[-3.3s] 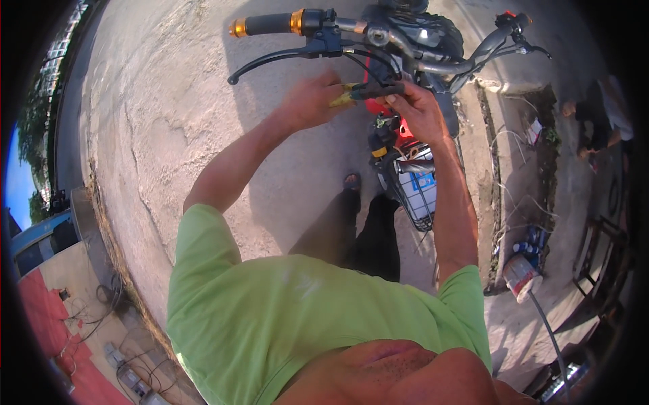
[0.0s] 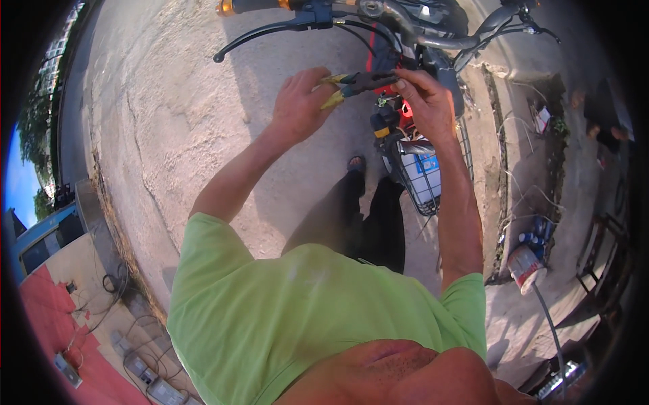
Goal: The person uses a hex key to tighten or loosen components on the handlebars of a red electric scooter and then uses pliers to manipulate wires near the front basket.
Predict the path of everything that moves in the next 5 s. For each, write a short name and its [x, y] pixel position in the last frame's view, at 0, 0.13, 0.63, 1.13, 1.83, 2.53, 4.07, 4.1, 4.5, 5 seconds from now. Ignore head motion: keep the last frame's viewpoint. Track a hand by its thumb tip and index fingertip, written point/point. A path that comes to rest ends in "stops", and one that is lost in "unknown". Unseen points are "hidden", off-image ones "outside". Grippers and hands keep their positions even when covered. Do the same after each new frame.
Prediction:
pliers with yellow-green handles: [355, 84] [357, 84] [352, 81] [352, 89] [345, 92] [350, 98] [338, 100] [338, 100] [327, 102] [328, 81]
thin scooter wires: [396, 77] [397, 77] [395, 77] [397, 92] [388, 85] [394, 89] [388, 79] [389, 79] [391, 79] [383, 82]
left hand: [335, 101]/[334, 89] [335, 100]/[336, 87] [329, 94]/[327, 85] [336, 103]/[329, 94] [331, 107]/[327, 100] [335, 112]/[331, 103] [327, 126]/[319, 116] [326, 126]/[319, 115] [314, 128]/[307, 120] [337, 111]/[338, 107]
right hand: [399, 84]/[395, 73] [400, 83]/[397, 73] [400, 84]/[397, 73] [401, 87]/[399, 92] [393, 94]/[395, 106] [394, 91]/[390, 101] [395, 82]/[395, 78] [395, 82]/[396, 78] [393, 85]/[394, 80] [387, 84]/[381, 83]

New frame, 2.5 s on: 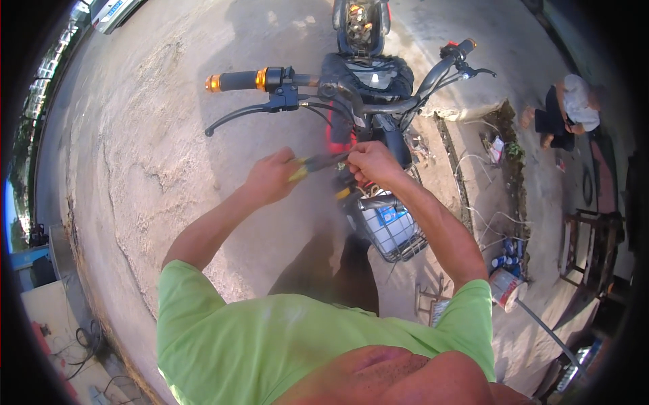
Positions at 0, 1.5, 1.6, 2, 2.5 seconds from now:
pliers with yellow-green handles: [313, 164] [303, 167] [303, 167] [294, 169] [294, 150]
left hand: [301, 178]/[297, 170] [295, 190]/[288, 181] [295, 191]/[288, 181] [284, 192]/[278, 186] [303, 177]/[303, 173]
right hand: [350, 155]/[347, 164] [350, 147]/[350, 143] [350, 147]/[351, 143] [349, 150]/[350, 145] [343, 150]/[339, 149]

